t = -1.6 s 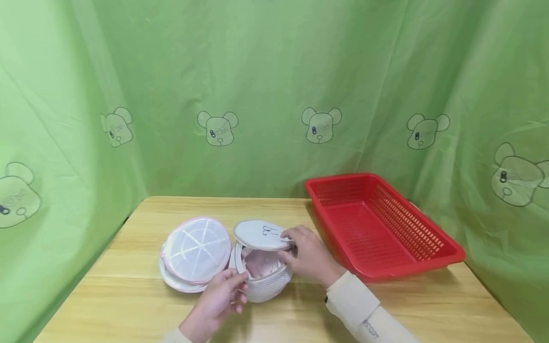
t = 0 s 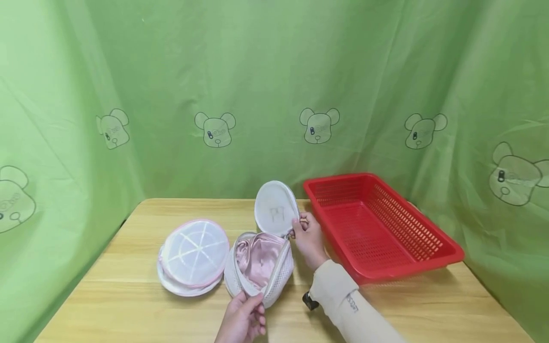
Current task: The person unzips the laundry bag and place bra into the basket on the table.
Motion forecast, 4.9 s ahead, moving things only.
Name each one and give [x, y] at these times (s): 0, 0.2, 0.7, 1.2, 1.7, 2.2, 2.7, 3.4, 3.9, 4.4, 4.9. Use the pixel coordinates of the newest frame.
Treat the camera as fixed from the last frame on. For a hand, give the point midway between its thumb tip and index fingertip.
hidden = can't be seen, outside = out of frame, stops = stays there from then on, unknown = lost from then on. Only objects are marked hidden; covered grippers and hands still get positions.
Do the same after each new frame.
white mesh laundry bag: [259, 274] [259, 274] [261, 275] [261, 278] [261, 278] [260, 279] [260, 280] [257, 283] stops
pink satin bra: [260, 260] [260, 260] [260, 260] [260, 260] [260, 260] [260, 260] [260, 259] [257, 261] [254, 266] [249, 267] [253, 265]
left hand: [276, 292] [274, 290] [259, 285] [266, 293] [266, 293] [265, 290] [265, 287] stops
right hand: [307, 218] [307, 220] [307, 224] [308, 227] [317, 221] [300, 224] [285, 241] [277, 265] [273, 273] [270, 267] [278, 255]

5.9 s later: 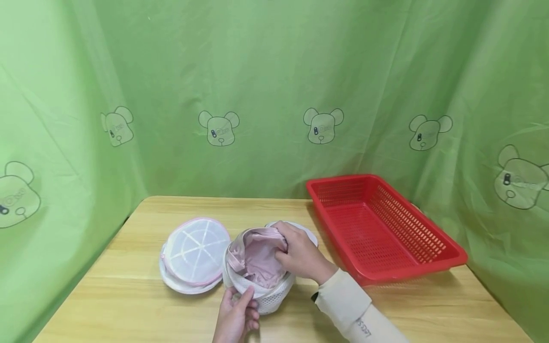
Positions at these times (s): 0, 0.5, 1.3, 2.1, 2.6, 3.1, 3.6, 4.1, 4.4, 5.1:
pink satin bra: [258, 256] [261, 252] [269, 245] [280, 235] [290, 231] [302, 224] [315, 223] [327, 218] [336, 216] [352, 210]
right hand: [288, 242] [293, 236] [303, 228] [315, 218] [325, 216] [338, 212] [351, 211] [363, 209] [371, 208] [388, 202]

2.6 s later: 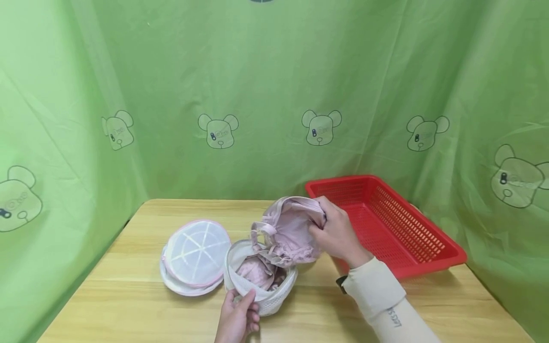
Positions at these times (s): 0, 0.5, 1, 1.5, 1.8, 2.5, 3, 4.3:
pink satin bra: [289, 232] [301, 225] [314, 223] [326, 219] [335, 216] [351, 210] [360, 210] [375, 218]
right hand: [324, 216] [337, 212] [349, 211] [361, 209] [369, 208] [386, 202] [398, 202] [412, 212]

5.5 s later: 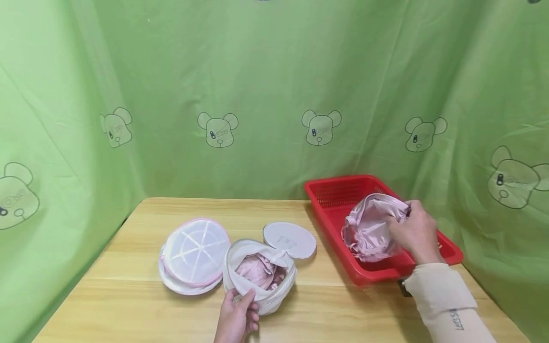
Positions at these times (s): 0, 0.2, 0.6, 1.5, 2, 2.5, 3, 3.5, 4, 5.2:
pink satin bra: [375, 228] [374, 228] [374, 229] [373, 231] [382, 243] stops
right hand: [407, 214] [406, 214] [404, 211] [404, 211] [407, 211] [398, 212] [377, 209] [351, 212] [330, 217] [294, 237]

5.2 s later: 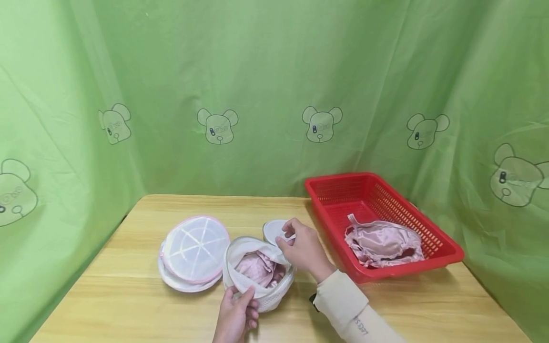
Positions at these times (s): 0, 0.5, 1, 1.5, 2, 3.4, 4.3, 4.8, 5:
right hand: [294, 235] [285, 247] [282, 263] [279, 269] [275, 264] [272, 267] [270, 270] [272, 261] [273, 257]

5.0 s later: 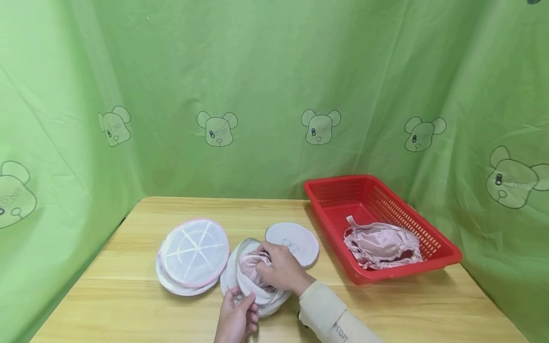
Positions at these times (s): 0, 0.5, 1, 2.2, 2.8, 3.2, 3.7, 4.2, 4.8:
white mesh laundry bag: [254, 285] [259, 287] [264, 289] [261, 291] [261, 293] [262, 293] [265, 294] stops
pink satin bra: [254, 268] [259, 266] [262, 264] [262, 275] [260, 275] [260, 272] [263, 268] [265, 268] [263, 257]
right hand: [273, 259] [277, 250] [279, 242] [275, 281] [272, 275] [274, 262] [276, 250] [282, 256] [286, 248]

